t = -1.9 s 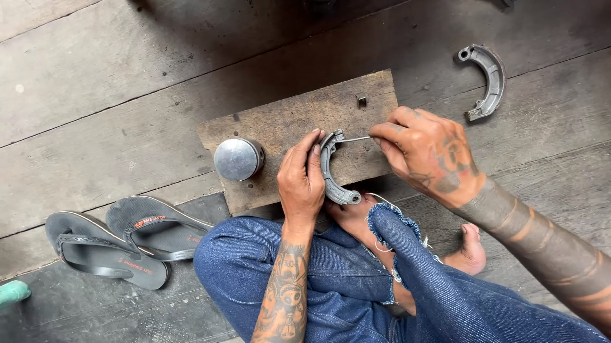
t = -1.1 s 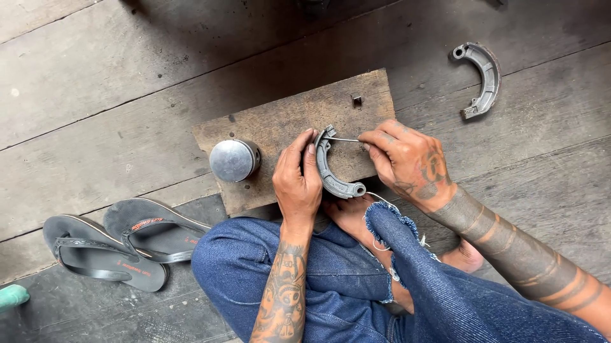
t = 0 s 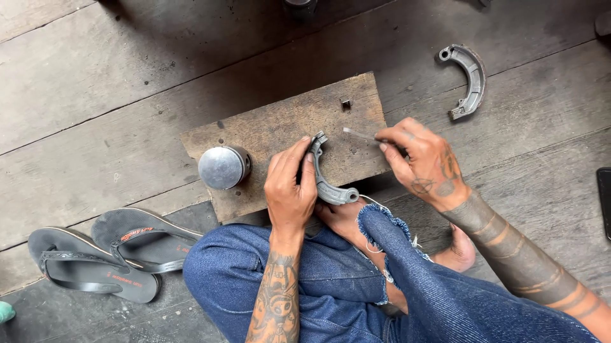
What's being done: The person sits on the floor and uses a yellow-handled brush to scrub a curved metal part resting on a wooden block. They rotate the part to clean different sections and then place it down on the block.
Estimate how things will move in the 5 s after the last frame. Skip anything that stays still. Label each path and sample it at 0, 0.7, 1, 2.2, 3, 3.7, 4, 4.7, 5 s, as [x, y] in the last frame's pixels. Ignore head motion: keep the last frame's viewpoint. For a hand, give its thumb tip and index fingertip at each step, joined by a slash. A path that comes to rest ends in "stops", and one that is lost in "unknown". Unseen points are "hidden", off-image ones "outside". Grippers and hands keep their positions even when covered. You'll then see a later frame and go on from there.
curved metal brake shoe: [319, 176] [308, 169] [307, 169] [301, 168] stops
small blue-handled screwdriver: [376, 141] [411, 124] [412, 125] [430, 154] stops
yellow-handled brush: hidden hidden hidden outside [443, 61] [360, 159] [354, 151] [343, 132] [322, 133]
left hand: [311, 155]/[311, 140] [320, 156]/[305, 133] [317, 156]/[305, 133] [309, 154]/[300, 134] [304, 153]/[298, 131] [297, 151]/[292, 134] [296, 149]/[293, 138] stops
right hand: [384, 143]/[377, 138] [417, 125]/[414, 123] [418, 127]/[415, 125] [438, 3]/outside [449, 54]/[442, 51] [366, 188]/[367, 159] [370, 170]/[347, 145] [364, 155]/[339, 133] [341, 152]/[317, 135]

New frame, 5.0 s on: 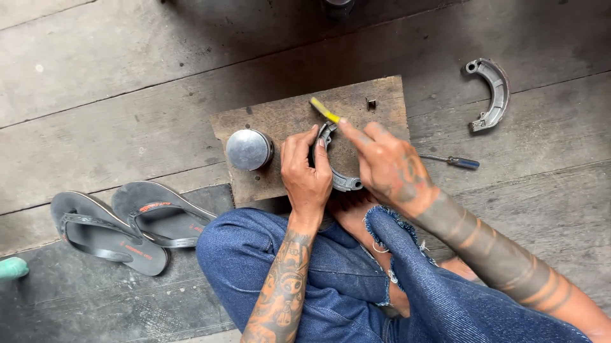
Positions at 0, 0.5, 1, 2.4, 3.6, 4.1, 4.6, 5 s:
yellow-handled brush: [347, 127] [351, 124] [356, 118] [377, 107] [376, 93] [381, 82] [367, 139] [342, 137]
right hand: [364, 147]/[342, 128] [366, 141]/[347, 125] [370, 139]/[351, 122] [356, 118]/[371, 118] [355, 107]/[367, 105] [358, 98]/[367, 93] [366, 144]/[350, 126] [347, 148]/[331, 130]

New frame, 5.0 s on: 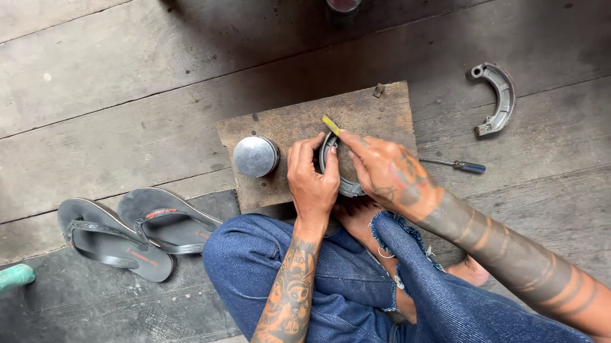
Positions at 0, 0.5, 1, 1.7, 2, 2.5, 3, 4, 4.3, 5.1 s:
yellow-handled brush: [349, 143] [354, 145] [355, 147] [367, 147] [391, 135] [383, 99] [386, 102] [375, 110] [380, 99] [376, 97]
left hand: [331, 148]/[324, 138] [332, 149]/[325, 138] [334, 150]/[328, 140] [333, 150]/[326, 140] [332, 149]/[325, 138] [330, 149]/[324, 139] [331, 149]/[325, 140] [317, 154]/[326, 137] stops
right hand: [355, 153]/[338, 136] [365, 159]/[348, 140] [366, 161]/[347, 143] [375, 164]/[359, 144] [393, 142]/[381, 126] [362, 119]/[363, 115] [364, 117]/[364, 116] [351, 128]/[356, 127] [357, 117]/[359, 116] [353, 116]/[355, 116]

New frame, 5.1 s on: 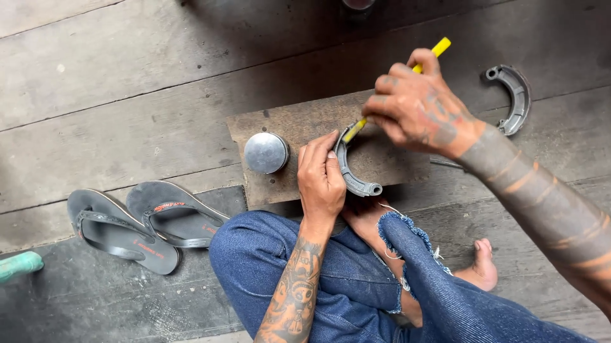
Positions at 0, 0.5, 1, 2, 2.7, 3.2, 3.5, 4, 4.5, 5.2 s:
yellow-handled brush: [391, 95] [394, 89] [395, 94] [389, 98] [389, 103] [391, 96] [392, 97] [385, 110] [398, 115] [386, 108]
left hand: [329, 155]/[338, 134] [331, 153]/[338, 133] [332, 154]/[340, 133] [331, 154]/[339, 132] [332, 152]/[339, 132] [330, 154]/[337, 132] [332, 153]/[339, 131] [330, 152]/[335, 125] [370, 203]/[327, 154] [365, 201]/[323, 146]
right hand: [368, 115]/[370, 115] [374, 105]/[379, 111] [374, 111]/[381, 117] [366, 117]/[376, 124] [366, 120]/[377, 128] [366, 113]/[374, 121] [372, 119]/[370, 121] [361, 129]/[370, 133] [373, 130]/[372, 130] [373, 130]/[364, 131]

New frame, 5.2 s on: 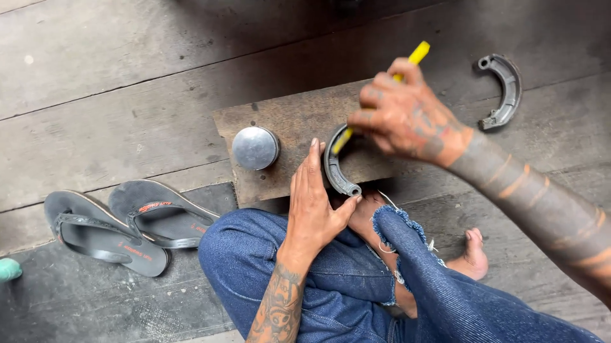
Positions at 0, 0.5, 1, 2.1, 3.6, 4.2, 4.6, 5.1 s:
curved metal brake shoe: [330, 161] [332, 162] [331, 158] [336, 144] stops
yellow-handled brush: [377, 102] [377, 103] [382, 121] [405, 114] [397, 113] [403, 111] [408, 114] [401, 119]
left hand: [357, 196]/[314, 141] [355, 197]/[315, 141] [355, 197]/[318, 139] [349, 196]/[317, 127] stops
right hand: [364, 124]/[356, 126] [360, 124]/[357, 127] [353, 139]/[354, 136] [372, 128]/[373, 127] [364, 127]/[376, 130] [371, 127]/[376, 123] [375, 129]/[377, 124] [369, 132]/[369, 132]

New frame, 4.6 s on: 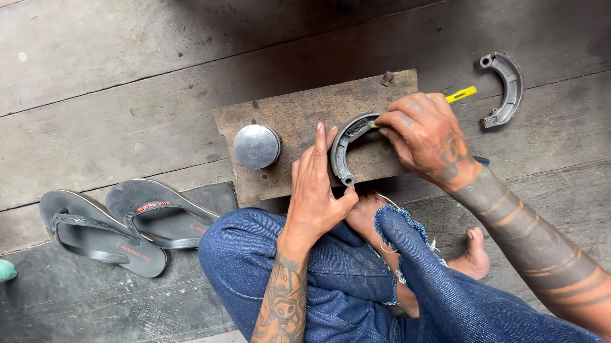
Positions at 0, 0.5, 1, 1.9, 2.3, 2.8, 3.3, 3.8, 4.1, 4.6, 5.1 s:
yellow-handled brush: [411, 111] [404, 116] [417, 118] [405, 115] [418, 116] [392, 112] [424, 120] [397, 109] [428, 128] [396, 112] [434, 118]
right hand: [378, 127]/[379, 121] [372, 129]/[371, 129] [380, 126]/[380, 128] [373, 127]/[374, 133] [382, 123]/[382, 125] [366, 131]/[370, 133] [391, 126]/[386, 128] [370, 123]/[369, 127] [398, 127]/[392, 127] [371, 127]/[377, 132] [400, 120]/[396, 121]

